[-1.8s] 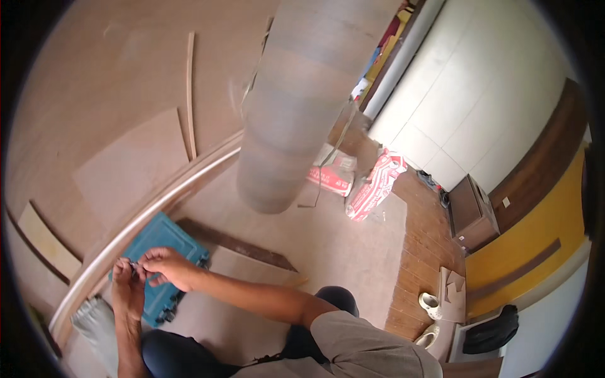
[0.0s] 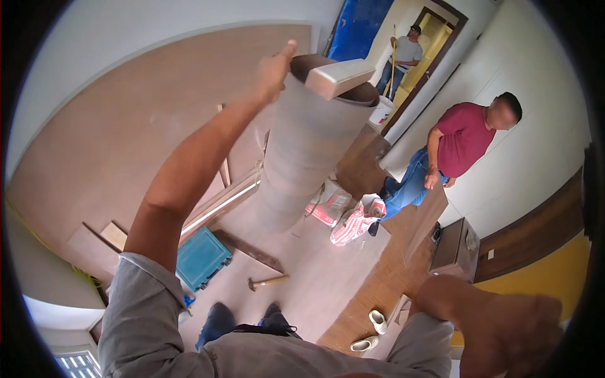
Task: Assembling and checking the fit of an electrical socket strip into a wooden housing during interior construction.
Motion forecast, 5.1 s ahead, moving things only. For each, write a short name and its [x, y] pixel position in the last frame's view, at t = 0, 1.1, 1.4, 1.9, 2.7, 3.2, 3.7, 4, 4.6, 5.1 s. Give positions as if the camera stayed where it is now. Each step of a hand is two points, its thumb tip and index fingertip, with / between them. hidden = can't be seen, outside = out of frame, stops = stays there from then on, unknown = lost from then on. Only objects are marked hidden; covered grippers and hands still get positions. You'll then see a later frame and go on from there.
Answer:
wooden housing with white sockets: [338, 77] [329, 67] [322, 93] [308, 228] [382, 309] [374, 336] [372, 329] [371, 329] [366, 327] [349, 334]
white double socket plate: hidden hidden [369, 66] [358, 199] [428, 286] [416, 307] [411, 301] [409, 302] [403, 300] hidden
left hand: [293, 39]/[290, 58] [337, 53]/[338, 62] [331, 69]/[330, 85] [307, 223]/[305, 224] [384, 313]/[375, 304] [381, 338]/[369, 332] [384, 339]/[370, 333] [383, 333]/[368, 334] [375, 325]/[369, 332] [373, 319]/[372, 327]

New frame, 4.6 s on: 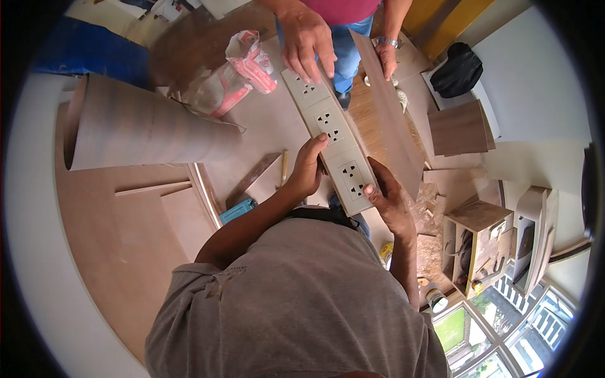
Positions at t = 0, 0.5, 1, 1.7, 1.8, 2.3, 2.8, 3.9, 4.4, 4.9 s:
wooden housing with white sockets: [330, 134] [331, 157] [331, 172] [318, 135] [319, 132] [322, 132] [326, 132] [323, 132] [318, 134] [289, 138]
white double socket plate: [305, 85] hidden hidden [297, 87] [295, 88] [296, 86] [300, 91] [303, 89] [296, 88] [267, 88]
left hand: [322, 133]/[332, 139] [313, 130]/[331, 130] [313, 132]/[334, 128] [308, 129]/[323, 131] [309, 130]/[323, 132] [312, 130]/[322, 136] [315, 129]/[326, 135] [316, 132]/[322, 137] [311, 135]/[318, 135] [277, 139]/[298, 135]
right hand: [364, 185]/[371, 160] [378, 169]/[361, 158] [376, 166]/[355, 158] [374, 168]/[354, 156] [374, 167]/[354, 156] [374, 165]/[354, 154] [373, 166]/[356, 153] [354, 170]/[351, 156] [353, 168]/[350, 156] [310, 125]/[299, 97]

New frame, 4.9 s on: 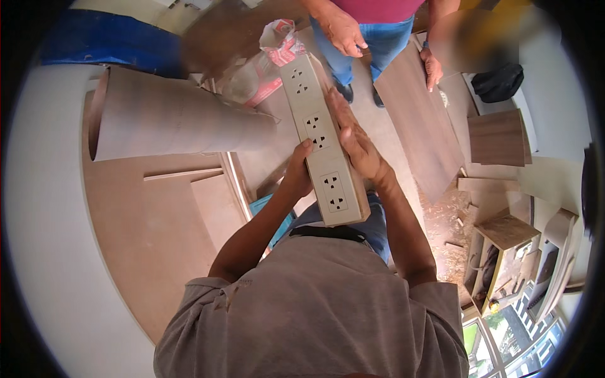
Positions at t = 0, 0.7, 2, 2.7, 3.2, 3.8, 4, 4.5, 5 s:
wooden housing with white sockets: [321, 138] [298, 143] [320, 136] [309, 134] [321, 141] [354, 142] [371, 145] stops
white double socket plate: [299, 82] [270, 87] [289, 83] [276, 85] [289, 94] [334, 96] [354, 94] [357, 90] [367, 91]
wood-grain laminate sheet: [421, 121] [421, 121] [421, 121] [421, 121] [421, 121] [421, 121] [462, 154] [464, 158] [465, 180]
left hand: [309, 138]/[332, 134] [280, 147]/[306, 140] [307, 134]/[326, 135] [301, 133]/[316, 134] [311, 140]/[322, 141] [345, 140]/[355, 138] [354, 140]/[362, 142] [367, 139]/[372, 140] [368, 139]/[372, 142]
right hand: [344, 128]/[333, 95] [345, 88]/[295, 89] [383, 162]/[370, 137] [221, 372]/outside [439, 196]/[449, 190] [447, 179]/[436, 170] [451, 176]/[446, 174] [463, 192]/[460, 189] [459, 214]/[456, 211]

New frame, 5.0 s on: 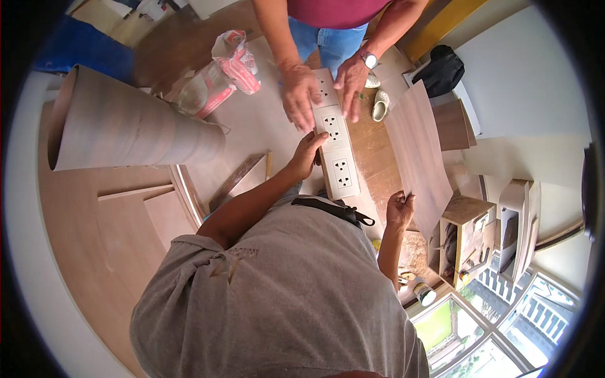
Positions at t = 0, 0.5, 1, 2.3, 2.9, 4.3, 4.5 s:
wooden housing with white sockets: [332, 134] [331, 133] [330, 135] [349, 124] [387, 140] [418, 142] [420, 144]
white double socket plate: [323, 88] [328, 86] [325, 93] hidden [385, 102] [463, 132] [458, 130]
wood-grain laminate sheet: [419, 156] [444, 186] [444, 219] [462, 256] [470, 249] stops
left hand: [326, 131]/[329, 135] [327, 130]/[330, 133] [322, 127]/[329, 125] [358, 115]/[349, 113] [384, 137]/[386, 137] [418, 146]/[414, 142] [419, 146]/[414, 141]
right hand: [415, 193]/[412, 191] [444, 230]/[443, 223] [453, 243]/[450, 241] [458, 279]/[455, 274] [449, 207]/[448, 202] [462, 133]/[452, 102] [460, 134]/[447, 103]

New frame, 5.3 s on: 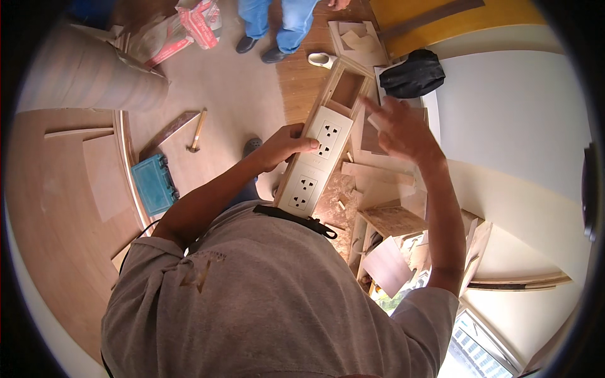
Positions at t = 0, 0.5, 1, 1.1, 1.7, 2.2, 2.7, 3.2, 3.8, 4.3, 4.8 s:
wooden housing with white sockets: [323, 141] [324, 136] [323, 134] [324, 134] [325, 137] [323, 138] [337, 145] [365, 166] [403, 193] [390, 163] [393, 194]
white double socket plate: [378, 123] [390, 119] [394, 139] [393, 143] [382, 112] [364, 73] [378, 101] [409, 141] [435, 160] [427, 130] [427, 176]
left hand: [317, 142]/[320, 136] [317, 138]/[319, 134] [319, 134]/[320, 133] [321, 134]/[321, 133] [321, 136]/[322, 133] [323, 139]/[322, 125] [330, 147]/[332, 140] [359, 162]/[364, 156] [401, 196]/[399, 188] [391, 162]/[386, 159] [395, 192]/[389, 186]
right hand: [391, 128]/[367, 92] [389, 128]/[382, 87] [394, 130]/[404, 110] [394, 133]/[407, 112] [383, 97]/[401, 83] [359, 61]/[385, 51] [397, 103]/[409, 95] [430, 157]/[427, 145] [405, 218]/[395, 210] [405, 201]/[390, 188] [358, 275]/[352, 273]

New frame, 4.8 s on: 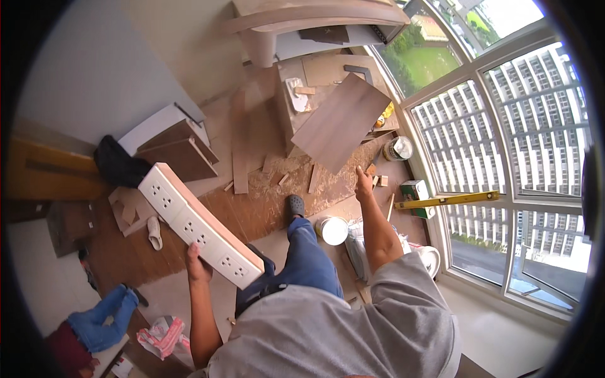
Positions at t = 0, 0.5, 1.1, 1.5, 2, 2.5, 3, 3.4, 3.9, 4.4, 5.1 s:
wooden housing with white sockets: [199, 229] [282, 158] [325, 122] [322, 119] [317, 117] hidden hidden hidden hidden hidden [322, 158]
white double socket plate: [162, 194] [280, 119] [333, 97] [330, 94] [324, 93] hidden hidden hidden hidden hidden [327, 140]
wood-grain laminate sheet: [341, 123] [358, 123] [415, 186] [412, 186] [418, 164] [354, 110] [146, 236] [158, 345] outside outside [338, 360]
left hand: [189, 244]/[195, 230] [279, 168]/[277, 163] [324, 121]/[318, 125] [323, 119]/[316, 124] [313, 118]/[304, 121] outside/[293, 360] outside outside outside outside [222, 308]/[226, 303]
right hand: [351, 164]/[352, 167] [365, 164]/[366, 165] [416, 238]/[413, 237] [414, 239]/[411, 238] [425, 222]/[421, 219] [415, 143]/[413, 140] [193, 202]/[192, 185] [136, 322]/[138, 314] outside/[140, 375] outside [336, 373]/[336, 370]

